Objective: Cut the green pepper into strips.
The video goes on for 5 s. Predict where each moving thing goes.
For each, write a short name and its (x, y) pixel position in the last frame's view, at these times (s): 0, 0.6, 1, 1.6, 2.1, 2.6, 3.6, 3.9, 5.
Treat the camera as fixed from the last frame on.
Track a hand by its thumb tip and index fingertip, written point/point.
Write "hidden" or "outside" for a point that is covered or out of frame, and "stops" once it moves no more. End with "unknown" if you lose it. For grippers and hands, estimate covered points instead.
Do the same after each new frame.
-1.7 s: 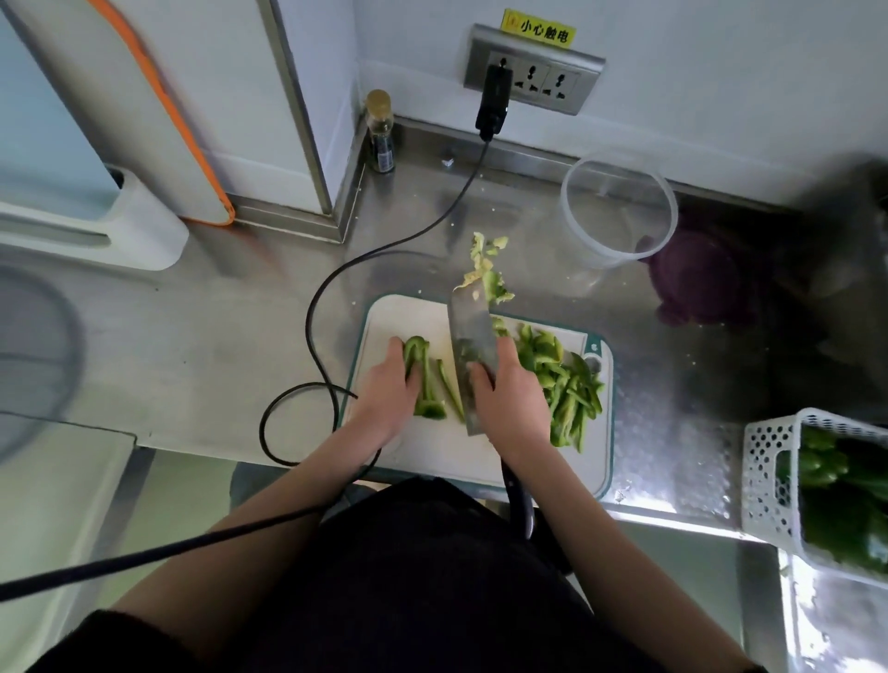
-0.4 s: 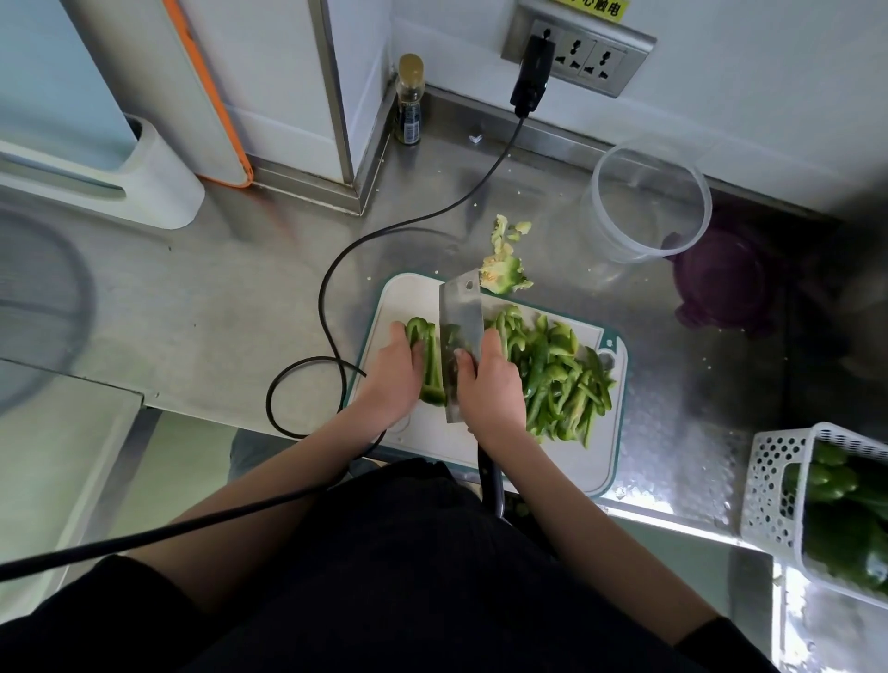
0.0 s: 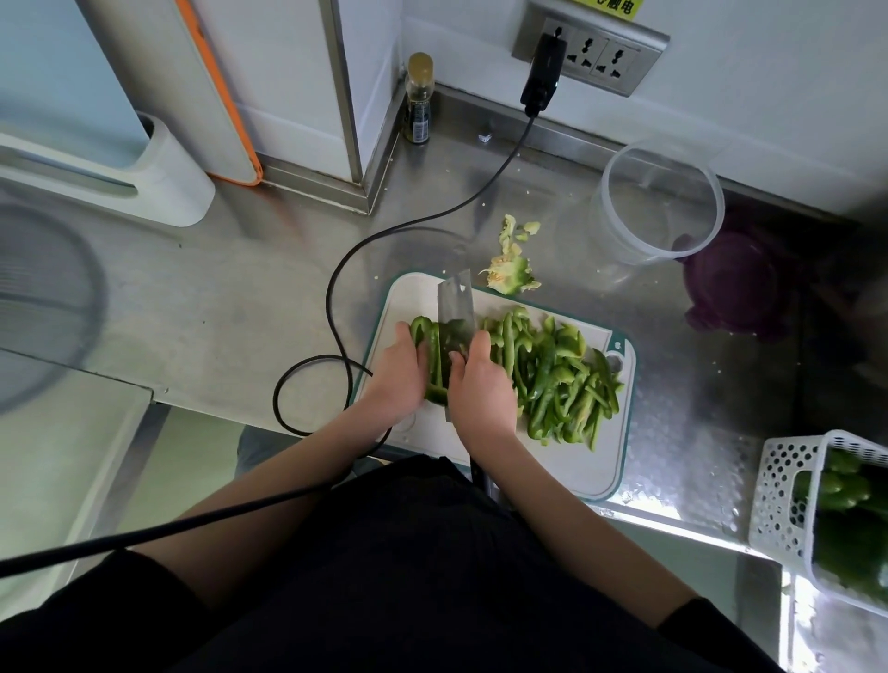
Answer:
steel cleaver with black handle: (457, 330) (442, 322) (434, 316) (476, 341) (457, 345) (453, 336) (426, 314) (438, 334) (467, 345)
left hand: (425, 338)/(419, 344) (426, 344)/(420, 345) (422, 352)/(414, 353) (424, 341)/(414, 344) (423, 341)/(415, 344) (423, 339)/(415, 345) (419, 351)/(409, 360) (417, 346)/(413, 351) (426, 336)/(421, 339)
right hand: (459, 349)/(470, 347) (455, 359)/(455, 339) (457, 361)/(449, 338) (479, 356)/(489, 354) (461, 364)/(470, 362) (456, 362)/(468, 355) (451, 355)/(442, 335) (463, 379)/(461, 353) (469, 360)/(477, 355)

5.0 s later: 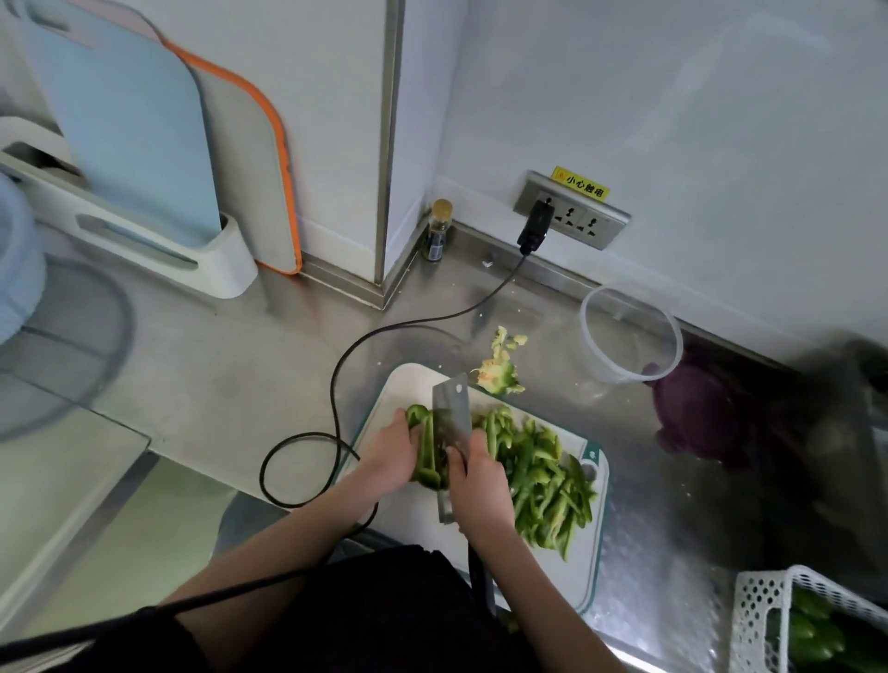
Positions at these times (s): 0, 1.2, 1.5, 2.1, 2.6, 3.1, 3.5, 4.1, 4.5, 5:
steel cleaver with black handle: (452, 433) (434, 418) (426, 396) (469, 427) (451, 425) (445, 419) (448, 417) (460, 432) (455, 426) (453, 426)
right hand: (452, 446)/(460, 444) (445, 454)/(447, 437) (434, 416)/(444, 413) (471, 446)/(480, 443) (453, 451)/(464, 443) (446, 453)/(453, 453) (448, 450)/(457, 452) (464, 458)/(473, 456) (459, 455)/(467, 451) (457, 454)/(468, 451)

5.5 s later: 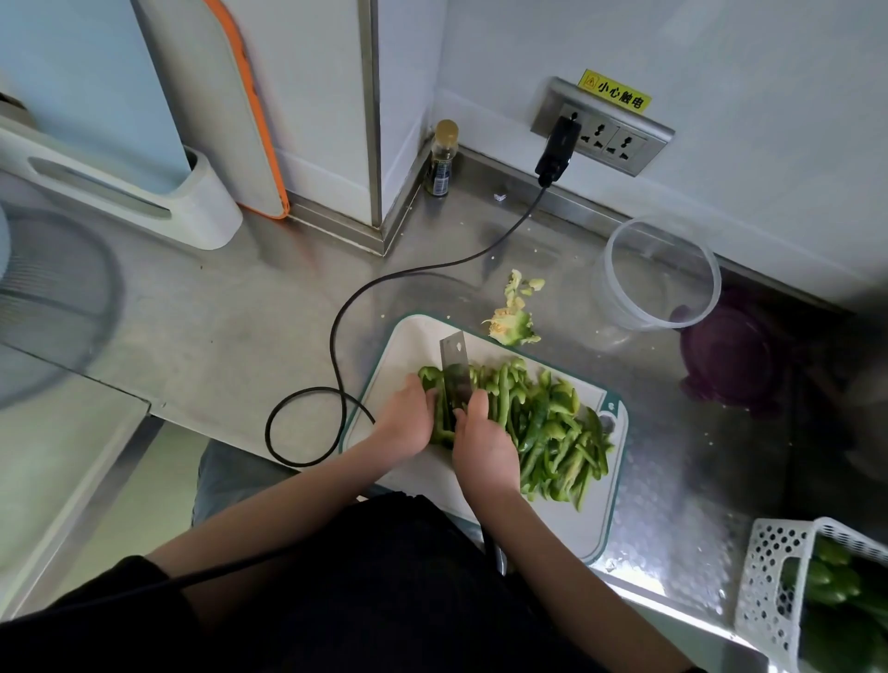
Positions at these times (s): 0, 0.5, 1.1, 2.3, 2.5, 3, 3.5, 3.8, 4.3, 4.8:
steel cleaver with black handle: (457, 377) (450, 367) (465, 381) (446, 370) (440, 368) (433, 367) (482, 370) (460, 372) (432, 372) (420, 359)
green pepper piece: (436, 402) (435, 396) (420, 387) (423, 394) (421, 392) (419, 394) (422, 398) (417, 395) (414, 402) (412, 395)
left hand: (431, 385)/(423, 394) (433, 388)/(427, 395) (419, 364)/(407, 379) (425, 377)/(413, 386) (423, 377)/(413, 387) (420, 375)/(415, 395) (420, 376)/(408, 390) (415, 377)/(404, 389) (405, 374)/(399, 394) (404, 374)/(398, 398)
right hand: (462, 411)/(474, 398) (461, 405)/(469, 380) (471, 402)/(483, 400) (448, 407)/(463, 390) (450, 410)/(456, 389) (465, 421)/(455, 388) (488, 395)/(500, 385) (469, 390)/(477, 389) (436, 403)/(447, 393) (440, 415)/(437, 388)

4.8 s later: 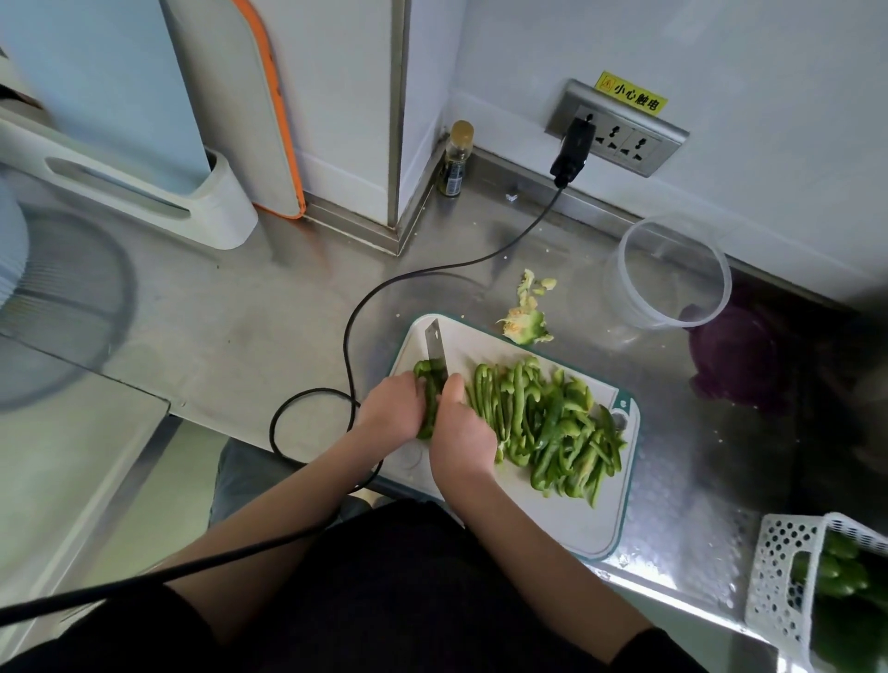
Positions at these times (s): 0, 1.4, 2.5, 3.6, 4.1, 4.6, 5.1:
steel cleaver with black handle: (437, 358) (467, 387) (509, 388) (452, 368) (488, 367) (465, 378) (456, 371)
left hand: (420, 373)/(413, 397) (427, 389)/(419, 396) (436, 393)/(425, 402) (436, 393)/(424, 409) (433, 391)/(420, 408) (429, 383)/(421, 408) (430, 382)/(424, 407)
right hand: (458, 413)/(454, 387) (472, 414)/(482, 409) (508, 408)/(515, 414) (458, 412)/(465, 399) (493, 385)/(501, 384) (474, 399)/(480, 400) (456, 399)/(466, 398)

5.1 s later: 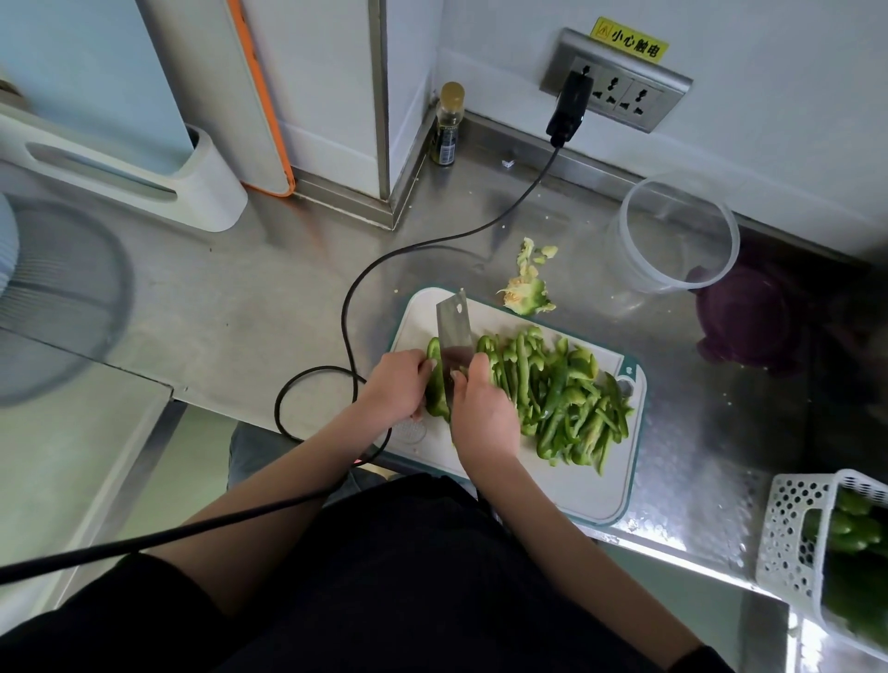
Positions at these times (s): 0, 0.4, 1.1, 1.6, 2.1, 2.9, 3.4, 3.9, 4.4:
steel cleaver with black handle: (457, 344) (454, 338) (465, 354) (474, 348) (460, 342) (444, 335) (448, 350) (474, 342) (463, 349)
left hand: (431, 356)/(426, 382) (430, 358)/(426, 382) (431, 360)/(424, 383) (431, 360)/(426, 371) (435, 357)/(428, 374) (427, 360)/(425, 370) (426, 364)/(428, 370) (434, 359)/(432, 371) (402, 329)/(403, 341)
right hand: (458, 372)/(468, 371) (455, 367)/(466, 370) (470, 385)/(483, 381) (478, 369)/(486, 372) (464, 369)/(474, 373) (468, 382)/(468, 360) (474, 395)/(471, 369) (490, 373)/(494, 361) (471, 367)/(480, 368)

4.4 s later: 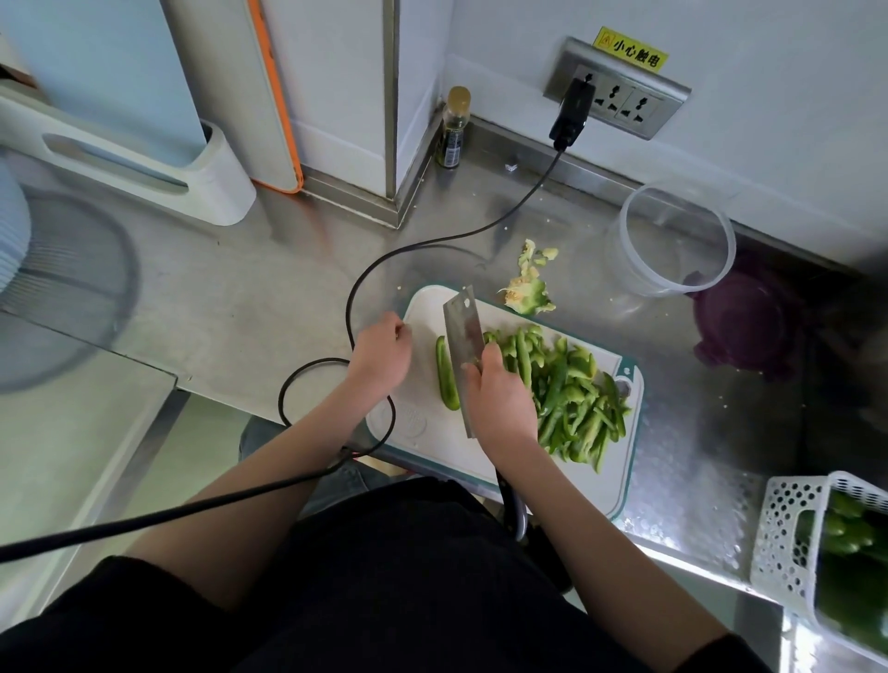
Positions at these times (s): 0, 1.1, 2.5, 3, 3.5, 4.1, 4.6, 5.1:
steel cleaver with black handle: (465, 344) (450, 340) (432, 352) (435, 350) (456, 356) (552, 369) (569, 373) (546, 344)
green pepper piece: (445, 373) (445, 373) (445, 373) (445, 373) (445, 373) (468, 400) (481, 381) (509, 389)
left hand: (404, 324)/(405, 336) (451, 294)/(442, 299) (424, 307)/(422, 322) (422, 304)/(422, 321) (418, 364)/(423, 360) (483, 369)/(459, 363) (479, 344)/(465, 345) (519, 332)/(519, 335)
right hand: (472, 362)/(481, 363) (464, 366)/(475, 367) (461, 385)/(459, 362) (455, 375)/(462, 359) (474, 374)/(484, 378) (555, 383)/(558, 394) (568, 380)/(574, 390) (525, 344)/(539, 343)

